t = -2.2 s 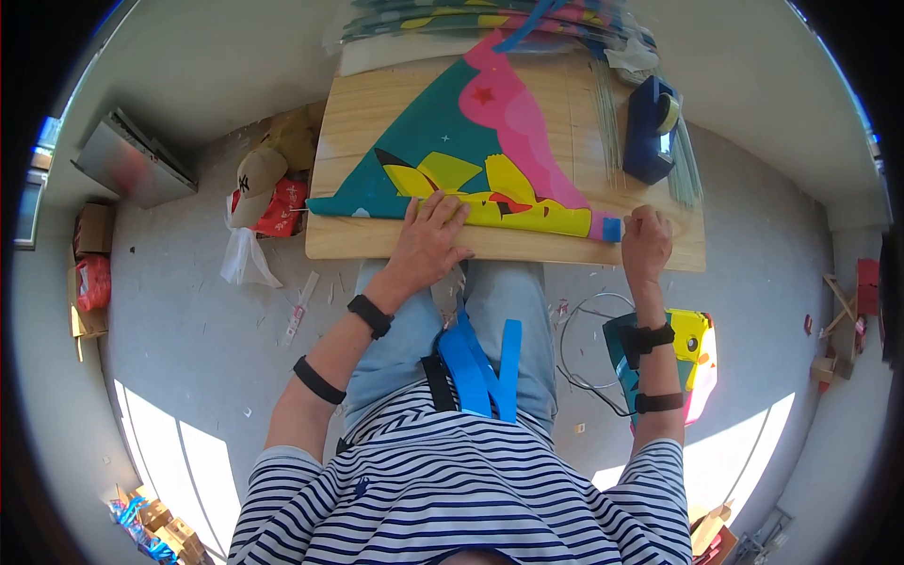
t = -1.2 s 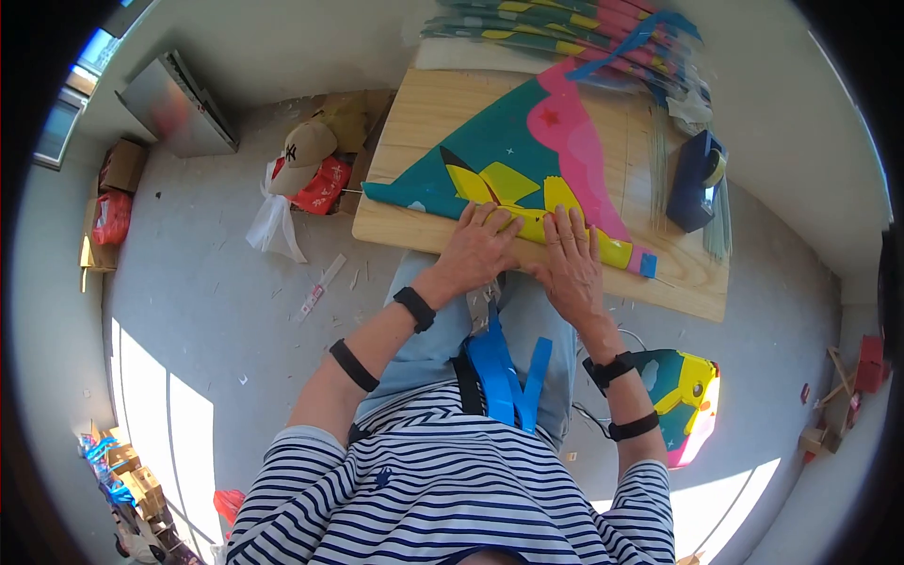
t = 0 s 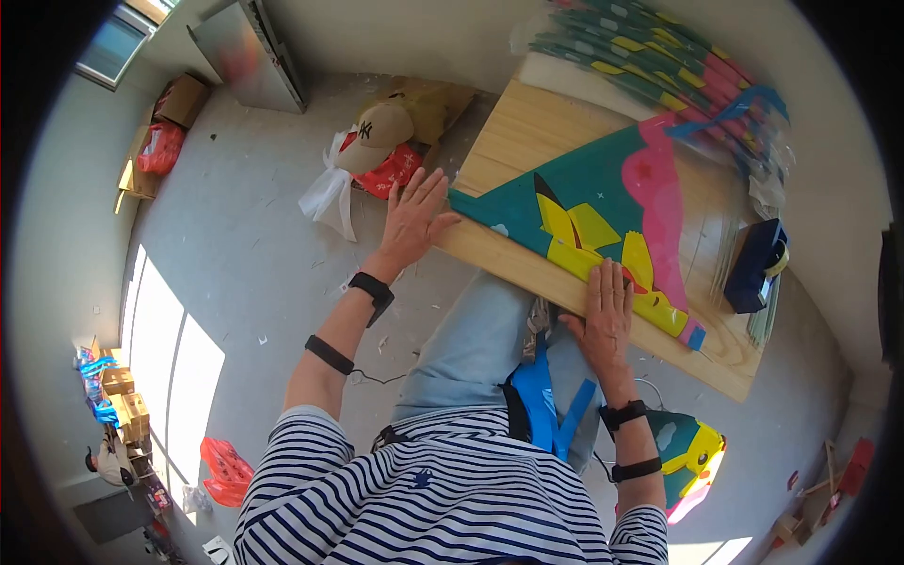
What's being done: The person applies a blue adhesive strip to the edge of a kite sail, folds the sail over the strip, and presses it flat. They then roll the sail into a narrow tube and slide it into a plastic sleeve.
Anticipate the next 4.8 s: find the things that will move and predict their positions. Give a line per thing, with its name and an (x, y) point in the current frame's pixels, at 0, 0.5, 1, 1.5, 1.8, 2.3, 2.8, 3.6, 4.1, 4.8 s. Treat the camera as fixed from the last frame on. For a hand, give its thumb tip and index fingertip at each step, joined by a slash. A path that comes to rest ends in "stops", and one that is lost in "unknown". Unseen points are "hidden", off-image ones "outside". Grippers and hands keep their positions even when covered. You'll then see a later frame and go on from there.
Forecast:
teal, pink and yellow kite sail: (600, 229) (603, 232) (604, 235) (610, 248) (606, 248) (604, 238) (605, 241) (610, 241) (618, 233) (615, 234)
left hand: (464, 230)/(458, 183) (543, 175)/(536, 159) (550, 180)/(551, 170) (542, 217)/(547, 217) (547, 190)/(547, 190) (512, 194)/(514, 180) (518, 204)/(524, 202) (548, 214)/(555, 210) (570, 165)/(568, 162) (574, 165)/(573, 165)

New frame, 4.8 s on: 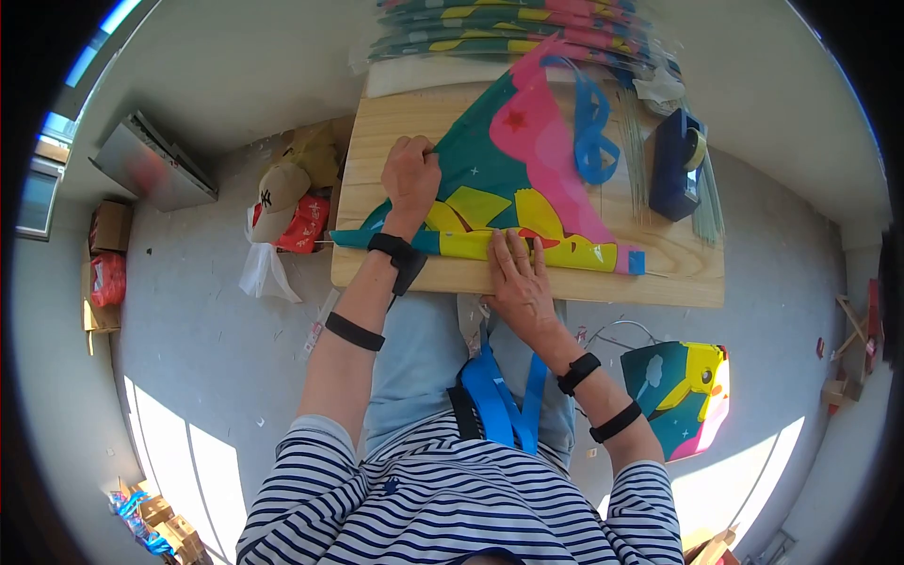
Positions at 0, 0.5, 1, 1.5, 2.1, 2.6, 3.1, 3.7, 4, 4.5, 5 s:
left hand: (433, 154)/(430, 155) (458, 230)/(458, 229) (456, 226)/(457, 226) (463, 224)/(460, 225) (459, 226)/(458, 224) (459, 228)/(458, 225) (462, 227)/(459, 215) (457, 233)/(457, 229) stops

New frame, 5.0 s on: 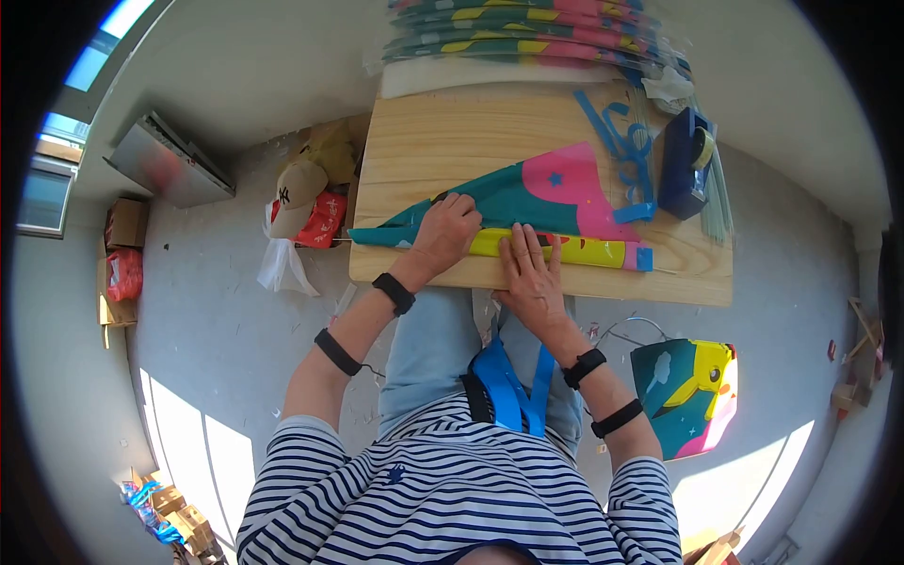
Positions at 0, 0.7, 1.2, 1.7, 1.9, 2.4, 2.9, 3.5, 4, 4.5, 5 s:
teal, pink and yellow kite sail: (514, 213) (516, 215) (516, 215) (516, 216) (517, 215) (513, 216) (501, 219) (490, 220) (501, 215) (515, 213) (519, 213)
left hand: (474, 227)/(473, 226) (489, 230)/(491, 221) (493, 228)/(492, 221) (492, 227)/(494, 220) (493, 230)/(495, 224) (489, 242)/(491, 232) (484, 249)/(489, 228) (437, 259)/(418, 206) (495, 273)/(491, 219) (516, 269)/(516, 217) (517, 272)/(519, 220)
right hand: (499, 297)/(505, 240) (500, 296)/(505, 241) (498, 295)/(504, 240) (498, 296)/(504, 241) (499, 296)/(506, 243) (499, 298)/(505, 240) (496, 282)/(517, 225) (487, 280)/(512, 224) (490, 279)/(512, 224) (491, 279)/(514, 223) (618, 227)/(635, 223)

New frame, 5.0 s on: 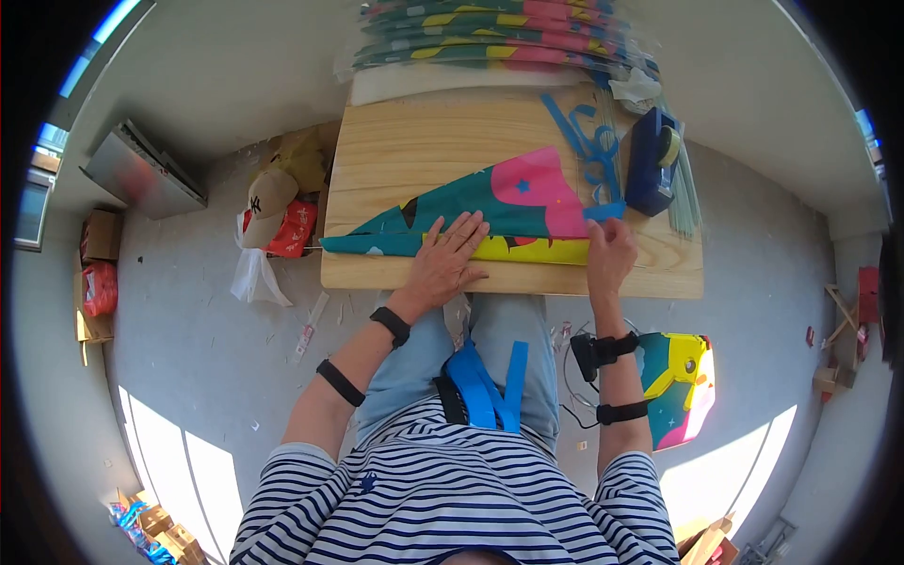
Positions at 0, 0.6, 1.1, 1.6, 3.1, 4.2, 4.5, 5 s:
long blue strip: (597, 148) (598, 152) (611, 169) (678, 172) (458, 202) stops
right hand: (585, 226)/(603, 222) (625, 196)/(626, 200) (660, 179)/(655, 180) (755, 168)/(739, 156) (577, 220)/(574, 200) (534, 224)/(532, 216) (514, 247)/(532, 221) (503, 268)/(532, 219)

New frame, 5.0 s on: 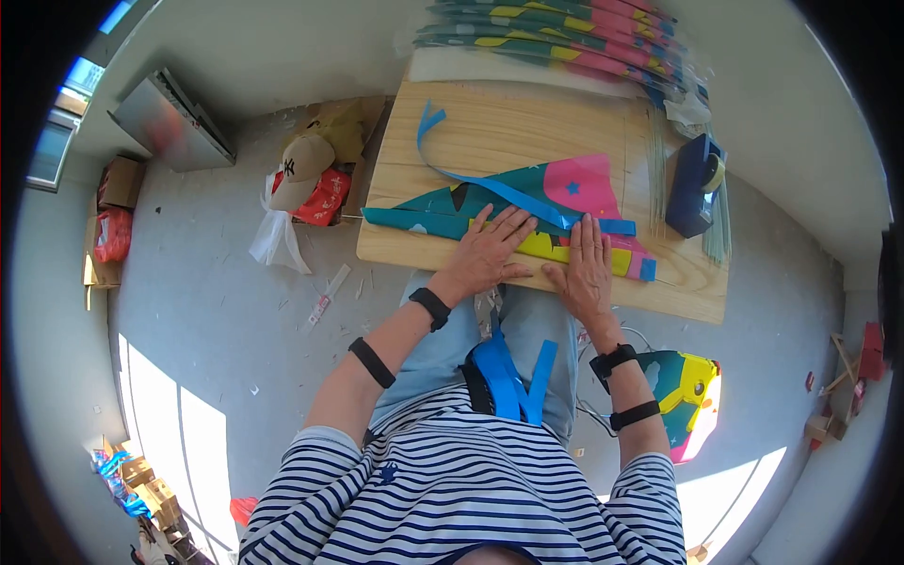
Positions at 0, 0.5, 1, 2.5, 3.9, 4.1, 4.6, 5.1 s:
long blue strip: (504, 191) (522, 210) (523, 215) (468, 204) (559, 223) (563, 223) stops
left hand: (531, 272)/(533, 218) (517, 209)/(520, 193) (514, 213)/(503, 202) (356, 190)/(353, 188) (552, 216)/(541, 217) (559, 218)/(549, 219) (571, 207)/(556, 219) (557, 225)/(560, 223)

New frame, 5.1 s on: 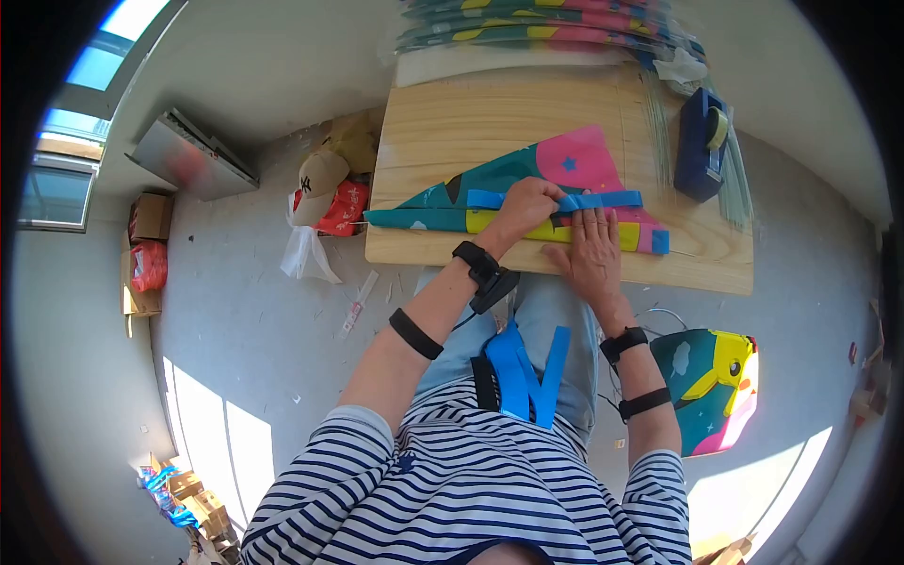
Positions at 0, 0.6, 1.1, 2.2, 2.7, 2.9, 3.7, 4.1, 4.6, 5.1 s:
teal, pink and yellow kite sail: (530, 196) (529, 196) (530, 197) (519, 194) (519, 195) (520, 194) (523, 185) stops
long blue strip: (568, 202) (572, 200) (571, 203) (534, 203) (534, 204) (535, 203) (527, 199) hidden hidden hidden
left hand: (556, 205)/(560, 203) (559, 207)/(562, 202) (558, 218)/(566, 208) (476, 217)/(487, 211) (489, 239)/(487, 213) (487, 233)/(486, 212) (475, 211)/(484, 205) (483, 200)/(487, 192) (479, 197)/(481, 185) (490, 210)/(491, 200)
right hand: (547, 245)/(581, 204) (546, 245)/(581, 206) (579, 230)/(605, 196) (555, 242)/(568, 204) (562, 240)/(567, 207) (569, 239)/(568, 206) (580, 210)/(571, 200) (578, 197)/(576, 186) (574, 198)/(576, 175) (571, 205)/(570, 195)

